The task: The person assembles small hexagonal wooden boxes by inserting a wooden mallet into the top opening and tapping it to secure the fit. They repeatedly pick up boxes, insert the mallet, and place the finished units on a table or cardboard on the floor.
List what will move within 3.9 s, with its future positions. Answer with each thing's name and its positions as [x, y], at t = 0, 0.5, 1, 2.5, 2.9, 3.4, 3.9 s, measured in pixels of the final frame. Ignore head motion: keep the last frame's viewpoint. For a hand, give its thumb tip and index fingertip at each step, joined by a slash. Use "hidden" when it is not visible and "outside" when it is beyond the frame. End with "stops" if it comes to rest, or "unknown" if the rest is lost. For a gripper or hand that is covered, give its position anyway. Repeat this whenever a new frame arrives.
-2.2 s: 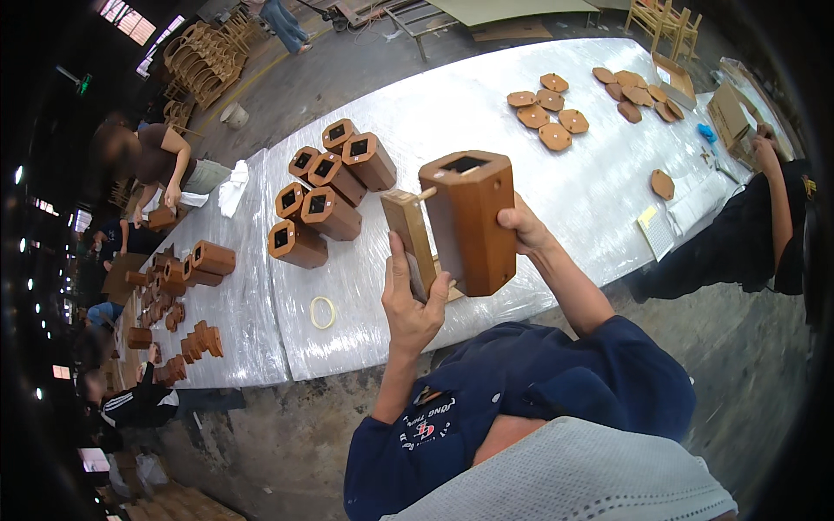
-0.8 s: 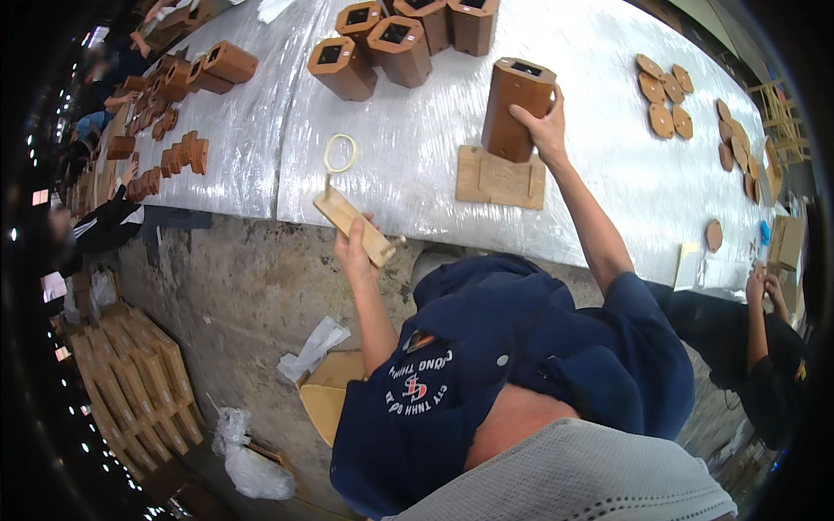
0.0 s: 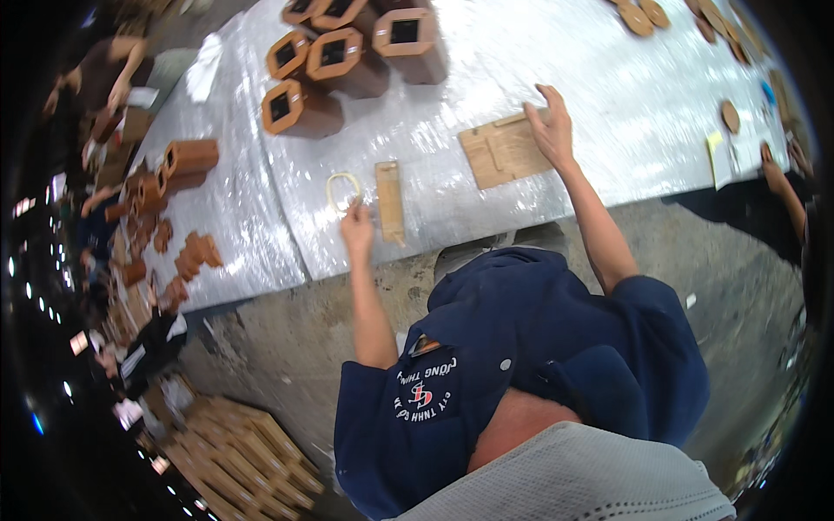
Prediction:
left hand: [363, 208]/[356, 199] [631, 411]/[642, 383] [614, 484]/[600, 479] [418, 311]/[409, 302] [407, 314]/[403, 303] [411, 319]/[408, 308] [518, 349]/[517, 339]
right hand: [527, 106]/[540, 88] [591, 246]/[598, 233] [545, 345]/[549, 341] [479, 343]/[491, 336] [456, 349]/[467, 343] [464, 362]/[477, 362] [499, 387]/[498, 383]

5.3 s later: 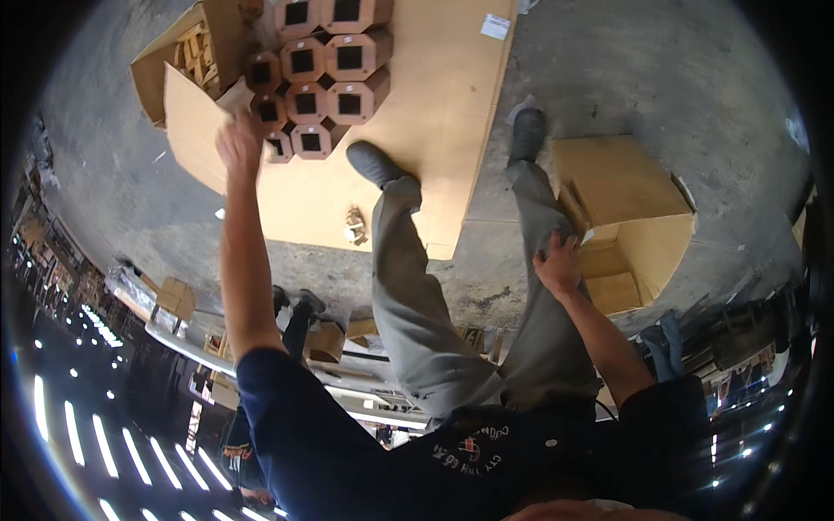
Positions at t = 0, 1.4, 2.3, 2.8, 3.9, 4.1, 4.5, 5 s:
long cardboard sheet: [198, 130] [249, 174] stops
tape dispenser: [354, 225] [354, 225] [374, 213] [377, 215] [383, 224] stops
octagonal wooden box: [353, 102] [353, 102] [353, 102] [353, 102] [353, 102] [353, 101] [367, 101] [377, 92]
octagonal wooden box: [353, 56] [353, 56] [353, 56] [353, 56] [353, 56] [352, 56] [367, 50] [375, 44]
left hand: [253, 114]/[246, 125] [357, 245]/[364, 246] [389, 215]/[373, 215] [384, 216]/[371, 217] [319, 145]/[292, 141] [324, 140]/[295, 139] [330, 136]/[302, 137] [329, 144]/[307, 142]
right hand: [539, 258]/[557, 233] [523, 240]/[531, 218] [529, 231]/[534, 211] [533, 219]/[540, 203] [449, 142]/[453, 107] [371, 93]/[365, 57] [378, 87]/[371, 59] [389, 82]/[377, 57]

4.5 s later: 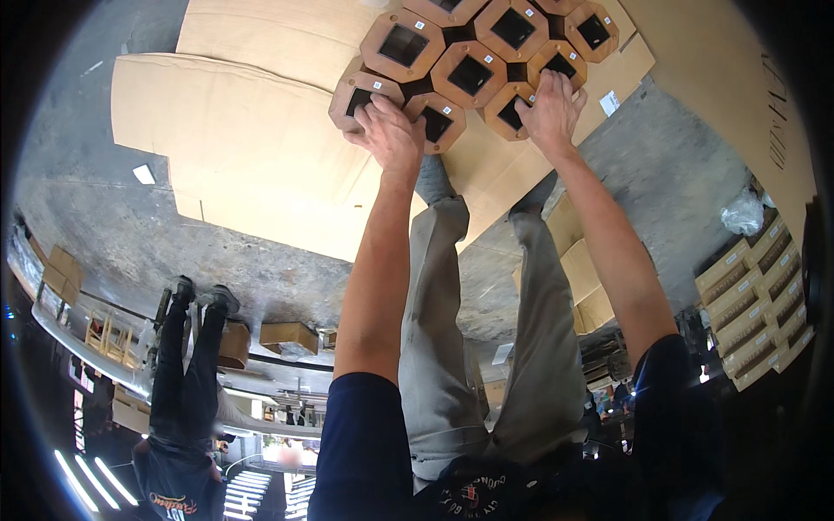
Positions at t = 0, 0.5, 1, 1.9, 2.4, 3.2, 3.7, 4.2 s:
octagonal wooden box: [364, 102] [364, 90] [413, 360] [496, 378] [427, 424] [338, 438] [309, 426] hidden
octagonal wooden box: [434, 122] [426, 129] [432, 359] [485, 391] [422, 452] [353, 473] [324, 460] [327, 459]
octagonal wooden box: [513, 112] [517, 105] [594, 267] [462, 383] [350, 453] [330, 460] [309, 455] [313, 460]
octagonal wooden box: [559, 69] [558, 65] [634, 247] [449, 379] [325, 456] [322, 461] [303, 462] hidden
left hand: [423, 120]/[382, 101] [414, 129]/[382, 111] [432, 364]/[417, 371] [490, 397]/[490, 396] [427, 453]/[425, 452] [351, 466]/[347, 465] [318, 451]/[312, 449] [300, 473]/[296, 472]
right hand: [521, 101]/[543, 74] [524, 100]/[539, 72] [617, 262]/[632, 237] [469, 379]/[455, 379] [334, 454]/[325, 457] [321, 458]/[322, 459] [306, 453]/[304, 457] [407, 399]/[404, 390]

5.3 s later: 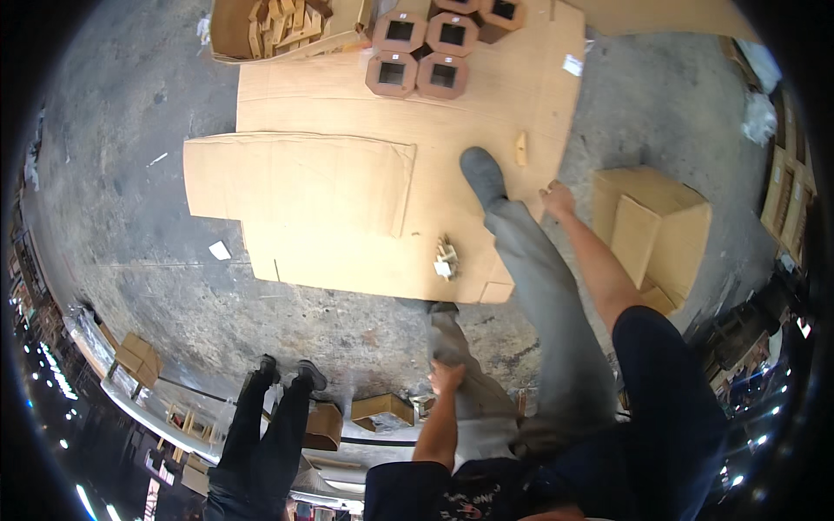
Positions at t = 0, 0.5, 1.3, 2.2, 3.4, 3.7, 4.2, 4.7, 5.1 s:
small flat wooden piece: [521, 148] [521, 148] [493, 126] hidden hidden hidden hidden hidden hidden
left hand: [466, 364]/[433, 358] [468, 361]/[443, 365] [453, 351]/[432, 353] [451, 351]/[433, 354] [449, 350]/[431, 352] [450, 352]/[433, 353] [453, 263]/[436, 254] [438, 91]/[401, 81] [431, 98]/[408, 92]
right hand: [539, 189]/[551, 185] [513, 163]/[521, 162] [488, 135]/[501, 133] [410, 260]/[416, 260] [382, 267]/[388, 260] [380, 268]/[385, 261] [447, 131]/[455, 113] [463, 47]/[495, 24] [466, 40]/[493, 21]

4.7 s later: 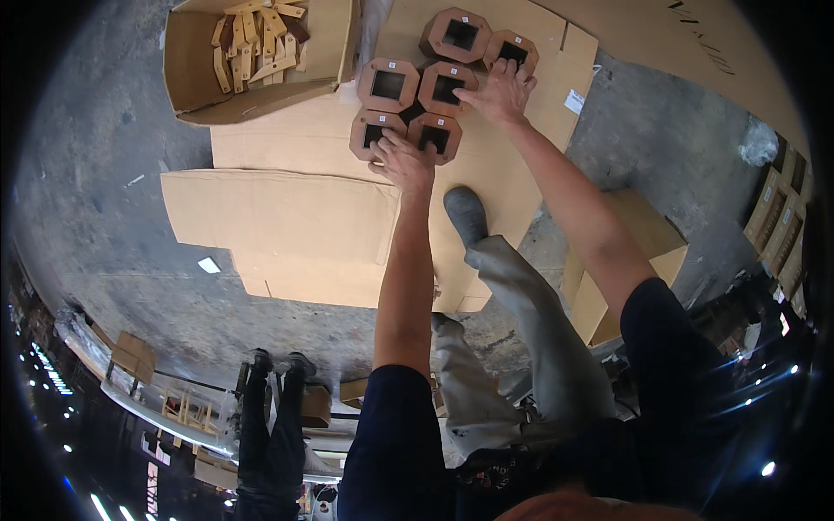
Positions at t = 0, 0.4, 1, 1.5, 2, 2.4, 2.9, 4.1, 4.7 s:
octagonal wooden box: [378, 135] [378, 139] [433, 396] [546, 427] [511, 443] [458, 495] [425, 498] hidden hidden
octagonal wooden box: [434, 138] [434, 143] [460, 379] [547, 403] [520, 431] [460, 487] [428, 493] hidden hidden
octagonal wooden box: [448, 89] [456, 84] [467, 99] [581, 253] [422, 416] [368, 488] [371, 492] hidden hidden
octagonal wooden box: [511, 55] [513, 51] [516, 71] [448, 292] [390, 437] [363, 505] [375, 502] hidden hidden
left hand: [428, 144]/[389, 133] [420, 148]/[396, 142] [462, 393]/[447, 399] [549, 410]/[546, 411] [522, 433]/[517, 434] [466, 487]/[463, 488] [430, 492]/[428, 493] [395, 499]/[384, 500] [360, 406]/[360, 406]
right hand: [459, 94]/[499, 66] [463, 81]/[497, 58] [494, 91]/[516, 70] [596, 235]/[599, 211] [404, 422]/[385, 424] [358, 494]/[357, 498] [367, 492]/[370, 494] [445, 449]/[442, 440] [511, 382]/[516, 372]

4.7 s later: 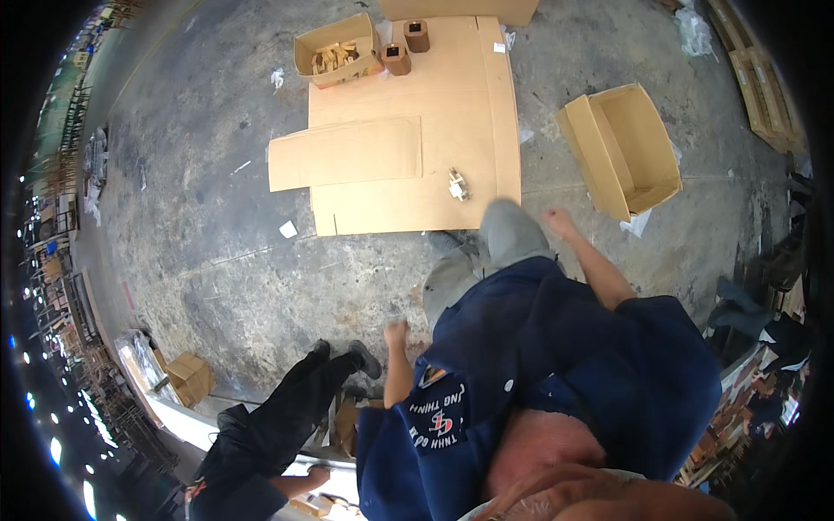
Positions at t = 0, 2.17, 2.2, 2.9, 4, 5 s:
octagonal wooden box: [396, 59] [575, 359] [570, 367] [535, 474] [504, 482] [502, 488]
octagonal wooden box: [417, 35] [437, 320] [437, 343] [480, 491] stops
left hand: [403, 318]/[405, 325] [587, 367]/[587, 362] [583, 375]/[582, 371] [543, 483]/[542, 480] [507, 491]/[508, 486] [507, 495]/[512, 482]
right hand: [541, 218]/[544, 215] [429, 302]/[418, 293] [428, 331]/[422, 315] [469, 494]/[457, 485] [460, 485]/[474, 472] [435, 478]/[429, 464]

